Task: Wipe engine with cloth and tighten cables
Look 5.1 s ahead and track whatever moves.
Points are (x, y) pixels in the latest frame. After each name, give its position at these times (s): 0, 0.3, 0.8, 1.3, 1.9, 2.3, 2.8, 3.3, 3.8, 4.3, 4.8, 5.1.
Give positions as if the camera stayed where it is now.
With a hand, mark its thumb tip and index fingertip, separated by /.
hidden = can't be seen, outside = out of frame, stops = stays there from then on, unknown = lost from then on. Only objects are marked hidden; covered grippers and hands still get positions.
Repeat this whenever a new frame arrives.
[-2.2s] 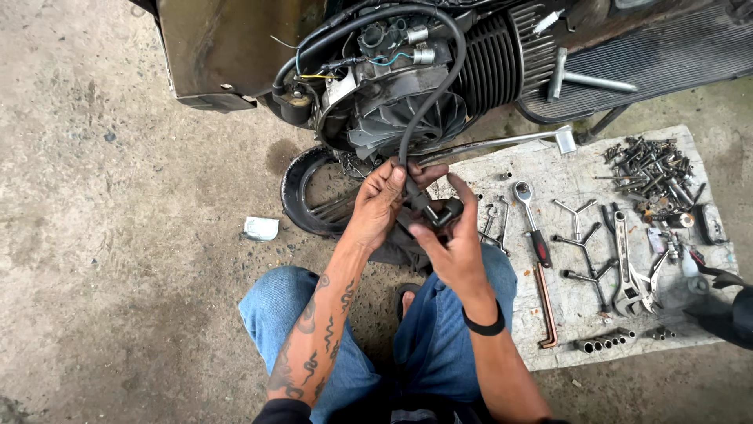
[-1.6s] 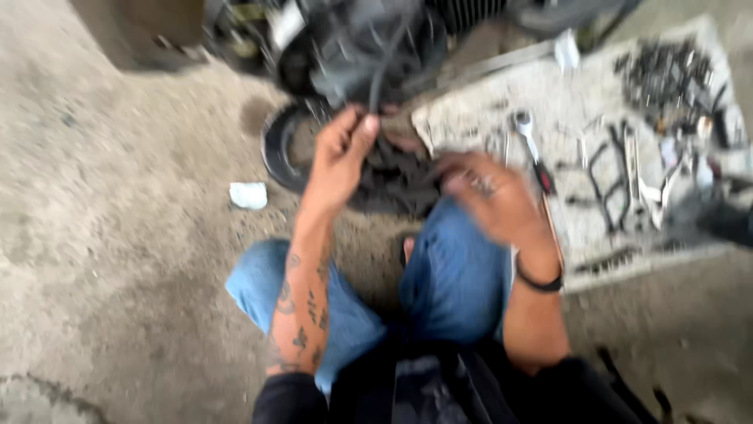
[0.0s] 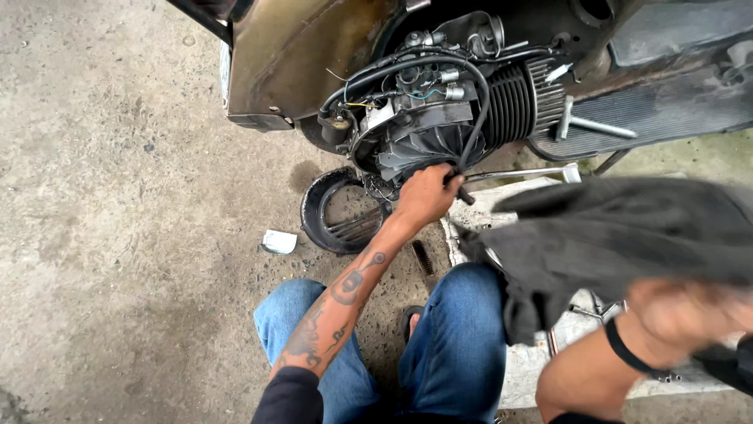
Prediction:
dark grey cloth: (600, 241) (485, 162) (451, 124) (454, 129) (463, 122) (455, 131) (448, 131) (426, 139) (401, 148) (444, 107) (430, 147) (432, 142)
thick black spark plug cable: (481, 85) (444, 59) hidden hidden hidden hidden hidden hidden hidden (389, 81) (404, 72) (413, 67)
left hand: (460, 179)/(455, 190) (404, 82)/(398, 55) (389, 68)/(393, 65) (394, 64)/(397, 61) (408, 59)/(402, 60) (415, 56)/(410, 53) (413, 55)/(406, 57) (376, 79)/(367, 71) (357, 92)/(354, 90) (360, 91)/(351, 88) (405, 71)/(395, 70) (399, 64)/(395, 61)
right hand: (664, 249)/(683, 249) (503, 71)/(497, 64) (437, 60)/(430, 53) (451, 61)/(444, 52) (482, 59)/(476, 44) (471, 65)/(452, 49) (462, 63)/(447, 57) (441, 61)/(430, 59) (406, 82)/(396, 62) (524, 42)/(521, 25) (455, 64)/(454, 75) (427, 77)/(436, 72)

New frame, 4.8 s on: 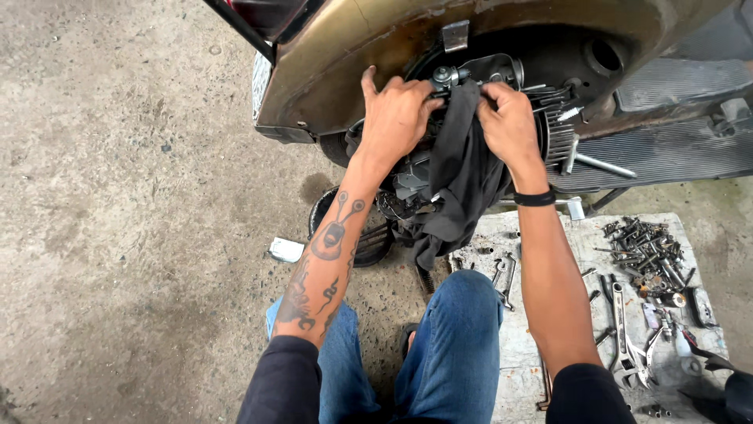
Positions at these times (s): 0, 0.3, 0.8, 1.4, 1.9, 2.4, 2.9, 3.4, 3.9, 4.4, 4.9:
dark grey cloth: (461, 174) (463, 171) (463, 176) (466, 173) (471, 182) (473, 180) (463, 175) (463, 180) (476, 172) (471, 173) (454, 178)
thick black spark plug cable: (437, 103) (445, 99) (458, 92) (458, 84) (494, 99) (496, 90) (485, 90) (500, 92) (480, 92) (458, 91) (430, 88)
left hand: (437, 102)/(427, 100) (432, 95)/(428, 92) (442, 93)/(428, 95) (429, 107)/(440, 88) (450, 92)/(456, 79) (456, 91)/(452, 83) (464, 101)/(463, 101) (463, 97)/(460, 94) (451, 96)/(450, 94) (440, 115)/(444, 109) (372, 172)/(379, 163)
right hand: (482, 98)/(481, 108) (456, 108)/(465, 104) (507, 99)/(502, 85) (501, 110)/(486, 92) (523, 143)/(522, 127) (511, 117)/(502, 111) (501, 97)/(496, 98) (518, 110)/(503, 109) (486, 111)/(487, 101) (489, 100)/(499, 112) (506, 110)/(499, 113)

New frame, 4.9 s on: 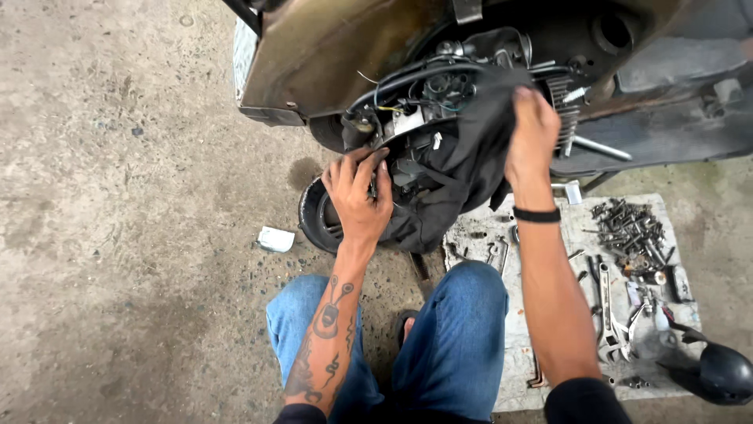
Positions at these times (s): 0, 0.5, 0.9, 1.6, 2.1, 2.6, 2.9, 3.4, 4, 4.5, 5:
dark grey cloth: (465, 165) (469, 162) (456, 171) (453, 167) (405, 140) (482, 199) (420, 240) (423, 251) stops
thin green wire: (459, 111) (459, 111) (459, 111) (459, 111) (459, 111) (459, 111) (459, 111) (440, 106) (423, 107) (428, 100) (423, 97)
left hand: (378, 159)/(385, 149) (378, 158)/(381, 147) (370, 163)/(379, 153) (384, 165)/(391, 158) (373, 169)/(374, 168) (385, 180)/(390, 189) (417, 133)/(411, 113) (426, 107)/(424, 99) (410, 118)/(404, 118) (404, 101)/(402, 85) (397, 96)/(399, 89)
right hand: (519, 90)/(510, 93) (468, 89)/(479, 93) (482, 108)/(492, 97) (481, 103)/(488, 96) (407, 109)/(411, 92) (558, 213)/(573, 193) (451, 238)/(446, 228) (461, 95)/(455, 96) (433, 96)/(432, 93) (438, 88)/(444, 102) (429, 103)/(430, 85)

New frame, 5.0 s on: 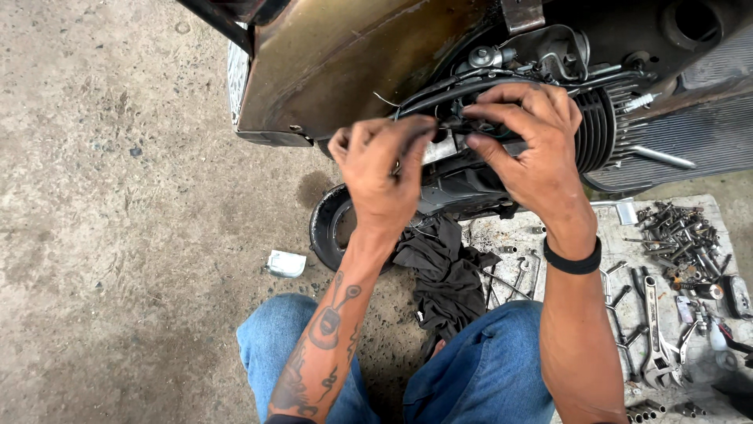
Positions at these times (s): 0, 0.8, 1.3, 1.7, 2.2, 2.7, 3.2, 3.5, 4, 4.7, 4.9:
thick black spark plug cable: (518, 79) (518, 79) (512, 78) (536, 83) stops
thin green wire: (456, 126) (450, 128) (473, 134) (475, 128) (475, 126) (471, 128) (472, 124) (471, 125) (477, 130) stops
left hand: (424, 130)/(426, 122) (437, 238)/(409, 243) (449, 141)/(436, 111) (455, 130)/(454, 123) (435, 199)/(444, 193) (458, 129)/(456, 126) (463, 125)/(450, 123) (458, 115)/(455, 117) (456, 130)/(458, 135) stops
right hand: (466, 136)/(466, 112) (456, 124)/(464, 129) (509, 109)/(506, 89) (491, 121)/(481, 116) (488, 130)/(483, 121) (483, 131)/(479, 126) (482, 118)/(484, 117) (480, 124)/(488, 120) (487, 125)/(484, 124) (486, 132)/(480, 126) (479, 134)/(481, 128)

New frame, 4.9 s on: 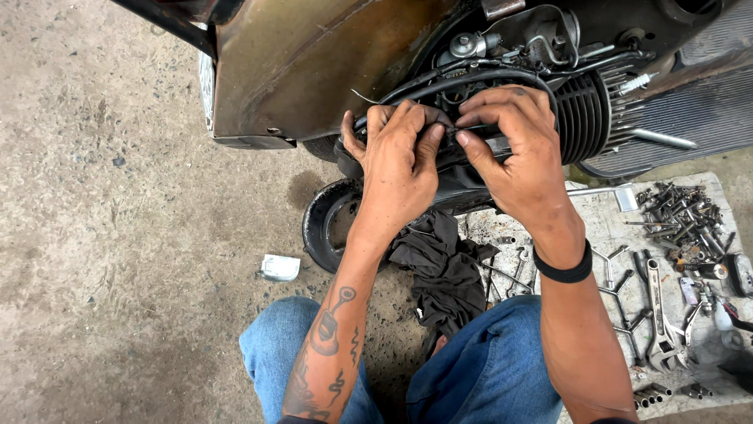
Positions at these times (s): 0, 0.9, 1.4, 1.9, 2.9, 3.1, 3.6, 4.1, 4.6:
right hand: (459, 132)/(461, 125) (460, 126)/(465, 129) (462, 129)/(463, 120) (448, 122)/(457, 127) (460, 113)/(462, 127) (460, 124)/(459, 128) (466, 135)/(470, 131) (454, 120)/(460, 123) (460, 121)/(463, 115)

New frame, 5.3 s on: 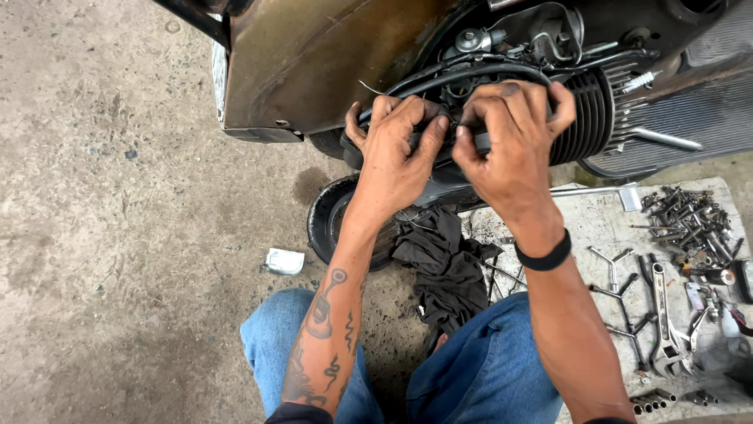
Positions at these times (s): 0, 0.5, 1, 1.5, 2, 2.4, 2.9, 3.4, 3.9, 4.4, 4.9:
thin green wire: (453, 122) (468, 116) (471, 118) (463, 110) (471, 112) (472, 108) (467, 107) (475, 111) (468, 108) (462, 112) (460, 120)
left hand: (441, 120)/(443, 133) (439, 116)/(438, 126) (446, 122)/(453, 117) (452, 112)/(445, 109) (455, 104)/(471, 89) (454, 105)/(466, 89) (452, 107)/(459, 91) (456, 108)/(462, 103) (470, 115)/(469, 109) (459, 112)/(455, 108) (458, 128)/(448, 132)
right hand: (464, 123)/(471, 120) (485, 132)/(488, 129) (474, 118)/(474, 111) (475, 111)/(472, 107) (473, 112)/(473, 110) (477, 107)/(476, 107) (479, 106)/(473, 106) (466, 112)/(470, 95) (475, 111)/(473, 105) (476, 104)/(476, 107) (486, 108)/(478, 111)

